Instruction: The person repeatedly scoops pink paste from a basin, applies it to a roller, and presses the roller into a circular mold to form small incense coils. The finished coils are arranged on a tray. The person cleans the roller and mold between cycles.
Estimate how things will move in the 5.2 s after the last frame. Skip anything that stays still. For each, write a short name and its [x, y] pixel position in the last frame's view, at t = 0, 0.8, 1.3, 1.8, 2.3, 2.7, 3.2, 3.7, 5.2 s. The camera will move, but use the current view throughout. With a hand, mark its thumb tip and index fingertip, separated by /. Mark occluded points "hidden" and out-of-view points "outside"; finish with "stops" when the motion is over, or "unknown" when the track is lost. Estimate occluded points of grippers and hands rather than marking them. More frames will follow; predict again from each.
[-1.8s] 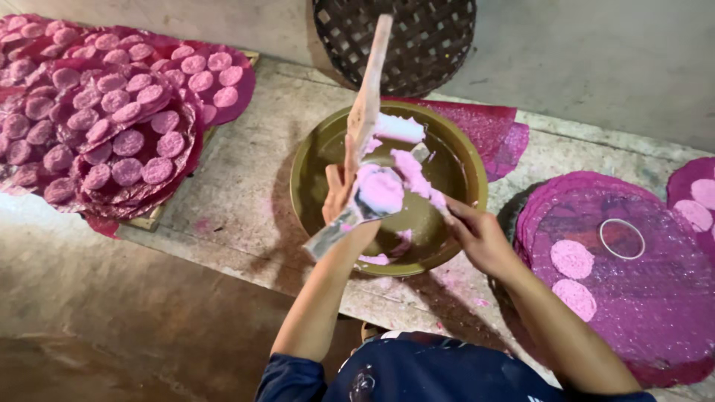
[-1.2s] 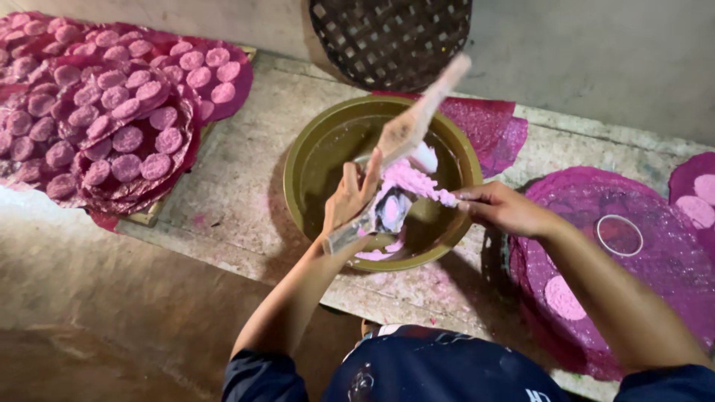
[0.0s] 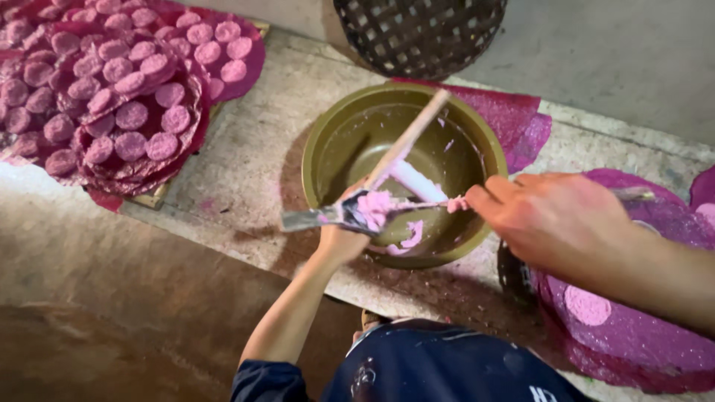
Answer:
wooden press half with brass cylinder: [357, 212] [379, 212] [352, 165] [344, 153] [358, 151] [377, 139] [378, 148] [412, 211] outside
wooden press half with white plunger: [393, 159] [419, 164] [369, 100] [384, 97] [400, 84] [406, 73] [413, 81] [463, 158] outside
thin flat spatula: [456, 204] [431, 219] [413, 211] [451, 168] [469, 126] [444, 146] [430, 147] hidden [491, 174]
white ring mold: [659, 232] [659, 232] [659, 232] [659, 232] [659, 232] [659, 232] [659, 232] [659, 232] [599, 219]
left hand: [384, 207]/[385, 184] [397, 199]/[389, 165] [369, 164]/[368, 137] [363, 170]/[363, 148] [376, 181]/[384, 148] [400, 161]/[403, 149] [398, 175]/[396, 160] [427, 238]/[439, 214] [588, 209]/[585, 193]
right hand: [489, 212]/[479, 205] [448, 231]/[444, 217] [429, 223]/[424, 208] [459, 188]/[460, 169] [477, 142]/[474, 121] [445, 164]/[446, 151] [443, 167]/[443, 156] [483, 193]/[462, 173] outside

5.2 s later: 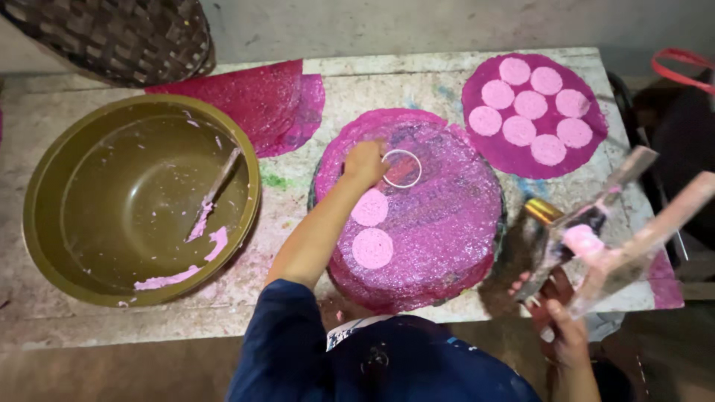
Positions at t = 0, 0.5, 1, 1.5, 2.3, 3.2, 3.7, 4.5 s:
wooden press half with brass cylinder: [572, 229] [535, 218] [471, 204] [406, 245] [363, 229] [370, 232] [375, 222] [442, 181]
wooden press half with white plunger: [620, 259] [585, 238] [516, 219] [453, 242] [389, 213] [392, 212] [397, 204] [480, 178]
white ring mold: [401, 169] [393, 187] [378, 230] [373, 236] hidden [371, 235] stops
left hand: [386, 164]/[380, 150] [330, 187]/[334, 175] [361, 257]/[364, 235] [363, 208]/[368, 175] [303, 169]/[311, 169] [316, 164]/[325, 165] [315, 158]/[328, 158] [376, 259]/[371, 197]
right hand: [551, 305]/[549, 262] [529, 292]/[524, 251] [475, 286]/[473, 242] [478, 286]/[439, 281] [419, 223]/[429, 268] [418, 224]/[426, 263] [424, 218]/[431, 249] [500, 216]/[462, 218]

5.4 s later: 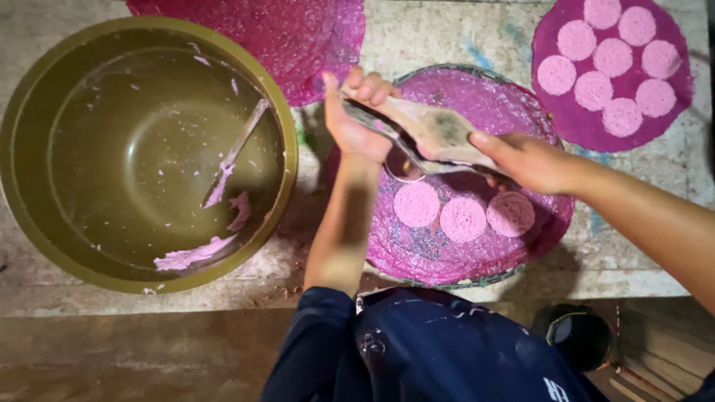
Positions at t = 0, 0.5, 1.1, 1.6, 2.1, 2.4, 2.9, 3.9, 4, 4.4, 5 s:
wooden press half with brass cylinder: [416, 156] [419, 156] [408, 159] [421, 138] [436, 119] [478, 108] [577, 173] outside outside [197, 364] [78, 303]
wooden press half with white plunger: [444, 128] [438, 133] [427, 136] [438, 115] [458, 103] [508, 109] [608, 169] outside outside [352, 367] [27, 229]
thin flat spatula: [236, 152] [236, 152] [236, 152] [236, 152] [236, 152] [236, 152] [236, 152] [236, 152] [236, 152] [236, 152] [232, 177]
white ring mold: [406, 161] [406, 161] [406, 161] [406, 161] [411, 158] [409, 159] [407, 158] [425, 119] stops
left hand: [322, 77]/[353, 90] [333, 87]/[353, 102] [325, 79]/[348, 96] [333, 66]/[355, 80] [379, 133]/[387, 122] [384, 174]/[395, 147] [418, 173]/[384, 121] outside/[521, 393] outside outside/[250, 374] [108, 280]/[92, 268]
right hand: [477, 139]/[483, 179] [465, 137]/[484, 167] [458, 140]/[470, 171] [467, 123]/[472, 140] [496, 120]/[493, 145] [541, 134]/[512, 157] [622, 219]/[567, 212] outside/[596, 388] outside [393, 331]/[389, 317] [259, 180]/[244, 170]

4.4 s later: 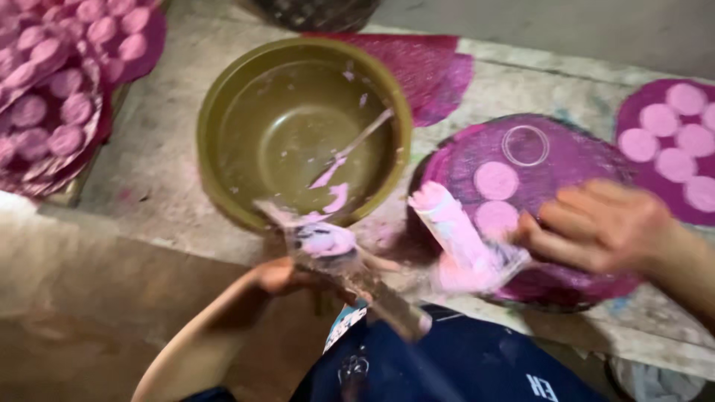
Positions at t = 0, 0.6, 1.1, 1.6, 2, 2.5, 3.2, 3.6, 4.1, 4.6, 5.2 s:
wooden press half with brass cylinder: [330, 255] [230, 205] [251, 208] [255, 209] [256, 208] [257, 206] [243, 193] [223, 178] [297, 182] [280, 192] [245, 195]
wooden press half with white plunger: [475, 266] [223, 140] [238, 142] [238, 143] [240, 142] [240, 142] [226, 130] [209, 117] [323, 111] [309, 123] [267, 115]
thin flat spatula: [351, 148] [348, 155] [365, 178] [349, 204] [346, 213] [343, 209] [324, 187] [377, 145] [346, 141] [337, 161] [314, 151]
left hand: [332, 289]/[363, 280] [256, 194]/[249, 182] [278, 198]/[272, 189] [283, 200]/[283, 196] [282, 198]/[281, 193] [281, 197]/[280, 190] [269, 186]/[267, 180] [247, 162]/[219, 144] [312, 177]/[290, 137] [298, 172]/[273, 135] [273, 163]/[231, 125]
right hand: [519, 239]/[520, 224] [377, 158]/[365, 149] [388, 191]/[387, 181] [382, 196]/[378, 197] [392, 216]/[363, 199] [383, 213]/[352, 194] [354, 188]/[348, 185] [409, 149]/[398, 139] [379, 154]/[358, 146] [411, 168]/[386, 156] [386, 162]/[364, 147]

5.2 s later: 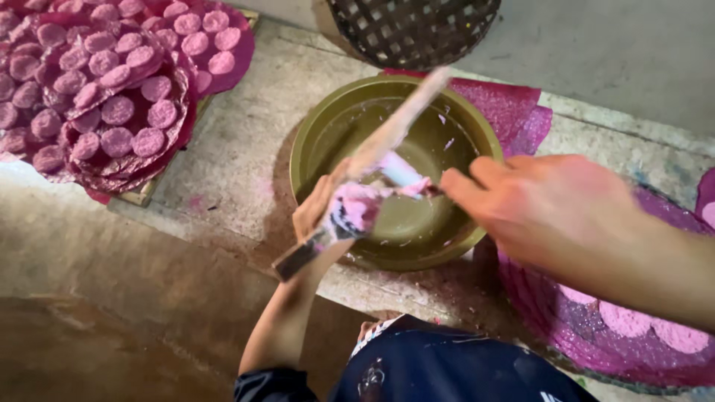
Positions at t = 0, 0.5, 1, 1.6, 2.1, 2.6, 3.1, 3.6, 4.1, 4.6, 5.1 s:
wooden press half with brass cylinder: [341, 221] [329, 197] [316, 189] [349, 214] [293, 193] [420, 233] [571, 301] [642, 306] outside [697, 285] [626, 285]
wooden press half with white plunger: [378, 148] [350, 132] [316, 108] [380, 131] [312, 118] [499, 170] outside outside outside outside [695, 313]
thin flat spatula: [422, 190] [410, 192] [403, 198] [418, 193] [408, 233] [436, 203] [464, 174] stops
white ring mold: [611, 203] [611, 203] [611, 203] [611, 203] [611, 203] [611, 203] [611, 203] [611, 203] [611, 203] [577, 246] [588, 257]
round tray of stacked purple mesh sheets: [614, 279] [614, 279] [614, 279] [614, 279] [614, 279] [614, 279] [614, 279] [614, 279] [582, 253] [625, 274] [644, 273]
left hand: [371, 194]/[343, 153] [361, 183]/[368, 185] [336, 161]/[318, 139] [341, 178]/[325, 137] [324, 196]/[317, 174] [440, 268]/[458, 244] [627, 347]/[611, 335] [651, 360]/[664, 340] [541, 175]/[539, 170] [549, 296]/[559, 254] [585, 263]/[598, 231]
right hand: [507, 214]/[481, 195] [473, 215]/[450, 187] [425, 224]/[412, 201] [441, 212]/[425, 193] [433, 249]/[432, 245] [498, 231]/[480, 203] outside outside/[710, 344] outside outside/[690, 337] [702, 365]/[640, 347]

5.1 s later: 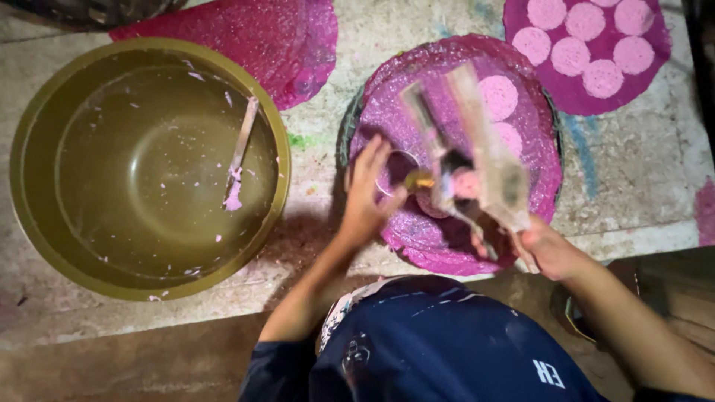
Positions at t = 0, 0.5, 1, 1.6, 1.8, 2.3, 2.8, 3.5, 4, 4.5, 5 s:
wooden press half with brass cylinder: [445, 179] [413, 175] [408, 171] [389, 165] [407, 159] [400, 151] [475, 134] [527, 151] [515, 139] [409, 124] [402, 126]
wooden press half with white plunger: [500, 179] [453, 145] [434, 147] [419, 146] [435, 138] [425, 136] [527, 150] [568, 168] [557, 144] [432, 97] [424, 104]
white ring mold: [398, 174] [398, 174] [398, 174] [398, 174] [398, 174] [398, 174] [408, 171] [408, 169] [407, 127] [396, 129] [396, 129]
left hand: [394, 186]/[395, 143] [321, 91]/[356, 88] [328, 101]/[345, 107] [313, 87]/[334, 95] [329, 86]/[349, 91] [320, 78]/[343, 85] [416, 185]/[422, 156] [410, 201]/[398, 136] [415, 134]/[401, 87] [331, 42]/[351, 54] [334, 58]/[344, 75]
right hand: [510, 231]/[475, 227] [495, 161]/[480, 203] [465, 160]/[480, 201] [449, 164]/[460, 198] [463, 154]/[473, 190] [454, 154]/[453, 165] [553, 199]/[500, 170] [584, 219]/[533, 188] [572, 194]/[516, 192] [469, 108]/[482, 153] [453, 108]/[466, 133]

